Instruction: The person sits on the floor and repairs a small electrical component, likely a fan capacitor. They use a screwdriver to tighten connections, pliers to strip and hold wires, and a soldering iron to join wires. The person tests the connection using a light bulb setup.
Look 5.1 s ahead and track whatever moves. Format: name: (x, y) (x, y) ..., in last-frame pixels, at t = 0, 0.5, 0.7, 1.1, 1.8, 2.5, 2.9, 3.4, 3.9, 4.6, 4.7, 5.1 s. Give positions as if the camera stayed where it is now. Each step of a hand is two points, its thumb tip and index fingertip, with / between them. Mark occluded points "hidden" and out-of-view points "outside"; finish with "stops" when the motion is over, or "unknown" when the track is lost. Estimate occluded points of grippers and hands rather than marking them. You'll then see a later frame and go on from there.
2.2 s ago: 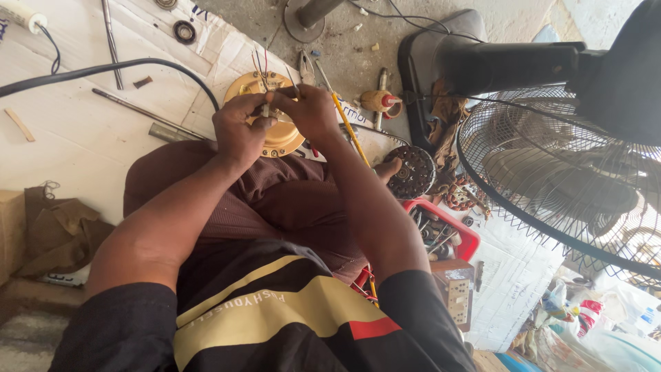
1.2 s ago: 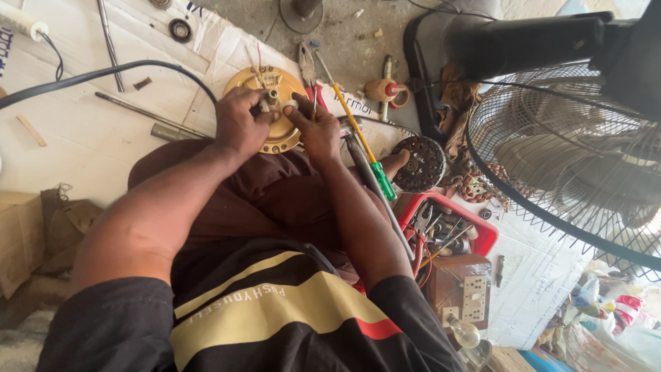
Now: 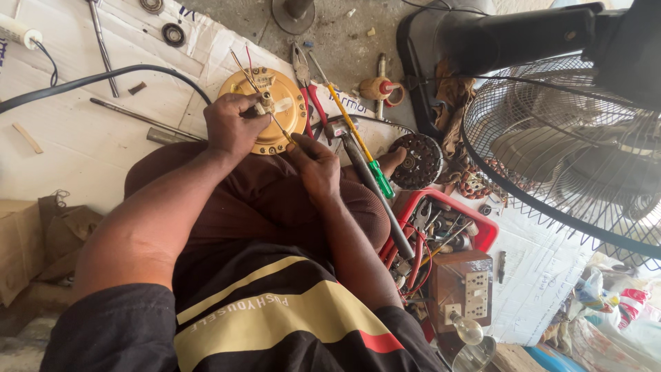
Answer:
gold round fan motor: (264, 110) (266, 111) (266, 107) (266, 107) (267, 107) (265, 109) (262, 109) (253, 103) (276, 134) (275, 177) stops
small yellow screwdriver: (287, 137) (288, 143) (291, 148) (286, 136) (288, 134) (289, 146) (289, 145) (342, 161) stops
long yellow screwdriver with green handle: (354, 131) (354, 131) (354, 131) (354, 131) (354, 131) (354, 131) (354, 131) (354, 131) (354, 131) (341, 184) (304, 187) (313, 211)
left hand: (267, 113)/(258, 95) (267, 112)/(258, 96) (266, 111)/(257, 96) (268, 112)/(259, 95) (269, 113)/(259, 100) (268, 115)/(258, 101) (267, 117)/(257, 104) (271, 111)/(257, 92) (294, 131)/(279, 103) (283, 164)/(286, 141) (282, 162)/(284, 152) (276, 167)/(294, 175)
right hand: (289, 146)/(292, 135) (294, 137)/(288, 141) (293, 138)/(281, 149) (292, 139)/(290, 136) (290, 141)/(290, 138) (294, 141)/(287, 144) (297, 141)/(289, 148) (372, 142)/(379, 140) (381, 178)/(392, 162) (354, 185)/(353, 173) (350, 193)/(348, 181) (334, 211)/(329, 205)

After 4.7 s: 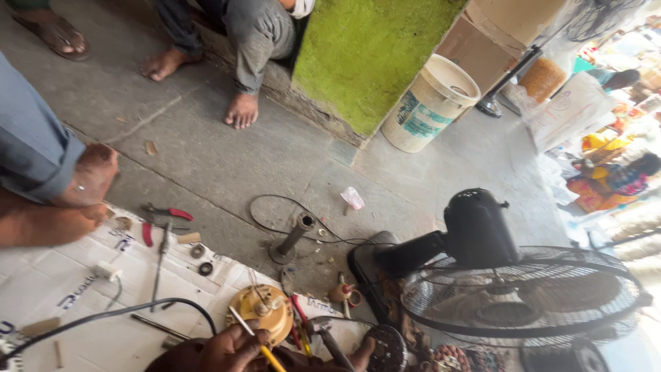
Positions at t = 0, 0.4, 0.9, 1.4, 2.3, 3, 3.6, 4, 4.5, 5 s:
gold round fan motor: (260, 314) (260, 314) (260, 314) (243, 292) (232, 277) (233, 280) (232, 282) (234, 280) stops
long yellow screwdriver with green handle: (268, 354) (277, 371) (268, 360) (292, 320) (282, 362) (269, 366) (268, 361) (267, 359) (270, 353) (268, 360)
left hand: (252, 329)/(252, 325) (250, 325)/(263, 334) (236, 303)/(239, 323) (219, 307)/(211, 284) (234, 294)/(233, 275) stops
right hand: (307, 360)/(304, 353) outside outside outside/(293, 351) outside outside outside outside outside outside

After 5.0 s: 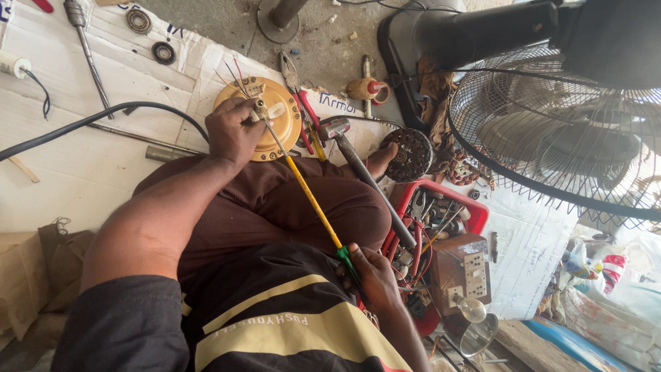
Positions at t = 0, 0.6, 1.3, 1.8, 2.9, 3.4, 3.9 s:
right hand: (349, 250)/(340, 258) (355, 248)/(356, 245) (351, 247)/(344, 257) (346, 252)/(356, 241) (358, 243)/(351, 249) (343, 253)/(347, 244) (350, 252)/(352, 240)

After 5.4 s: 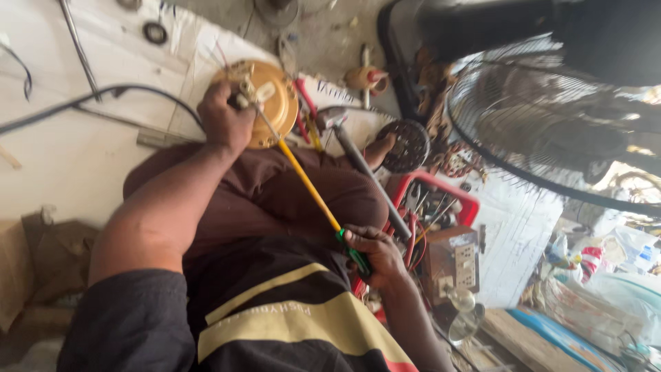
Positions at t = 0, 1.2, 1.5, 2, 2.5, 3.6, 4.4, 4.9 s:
gold round fan motor: (257, 103) (268, 107) (254, 106) (254, 104) (254, 104) (247, 124) (253, 119) (254, 116)
long yellow screwdriver with green handle: (310, 186) (319, 234) (311, 235) (312, 224) (313, 224) (304, 242) stops
white cylindrical capacitor: (12, 34) (12, 34) (12, 34) outside outside (231, 133) (239, 113) (243, 111)
left hand: (256, 106)/(243, 90) (252, 82)/(265, 61) (228, 78)/(230, 66) (59, 41)/(34, 24) (17, 74)/outside (230, 133)/(234, 144) (238, 124)/(244, 137) (246, 135)/(244, 135)
right hand: (350, 237)/(346, 232) (352, 288)/(345, 267) (354, 279)/(348, 264) (363, 272)/(355, 259) (361, 276)/(353, 263) (264, 117)/(260, 106) (266, 113)/(263, 110) (308, 113)/(293, 109)

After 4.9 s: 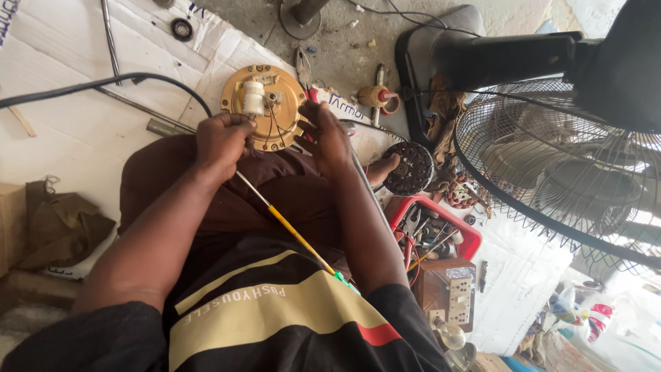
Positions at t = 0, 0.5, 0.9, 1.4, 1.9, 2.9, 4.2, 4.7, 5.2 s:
left hand: (255, 124)/(253, 124) (250, 127)/(249, 125) (260, 143)/(263, 129) (272, 138)/(274, 137) (282, 139)/(280, 138) (276, 135)/(276, 137) (268, 136)/(267, 130) (275, 134)/(279, 127) (277, 135)/(282, 131)
right hand: (320, 111)/(305, 105) (296, 138)/(295, 127) (296, 137)/(296, 132) (276, 157)/(283, 150) (277, 161)/(286, 151) (281, 155)/(278, 152) (289, 137)/(288, 136) (283, 143)/(282, 138) (286, 142)/(282, 139)

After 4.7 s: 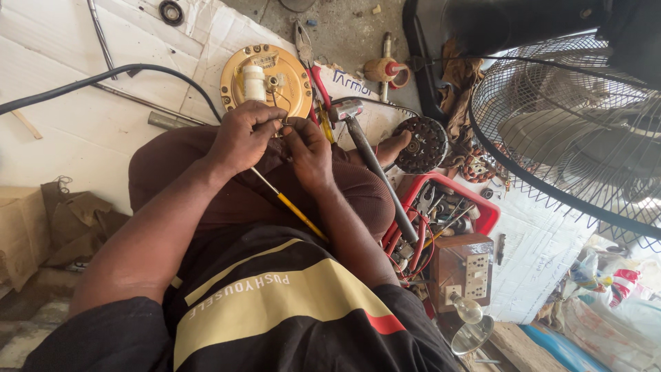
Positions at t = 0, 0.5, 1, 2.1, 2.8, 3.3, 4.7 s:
left hand: (277, 122)/(281, 113) (279, 122)/(285, 117) (279, 122)/(283, 119) (279, 123)/(282, 119) (280, 124)/(283, 120) (262, 134)/(266, 127) (283, 130)/(289, 129)
right hand: (287, 130)/(285, 124) (290, 129)/(285, 125) (299, 131)/(291, 132) (293, 127)/(287, 127) (290, 126)/(287, 125) (285, 149)/(286, 136) (289, 137)/(289, 136)

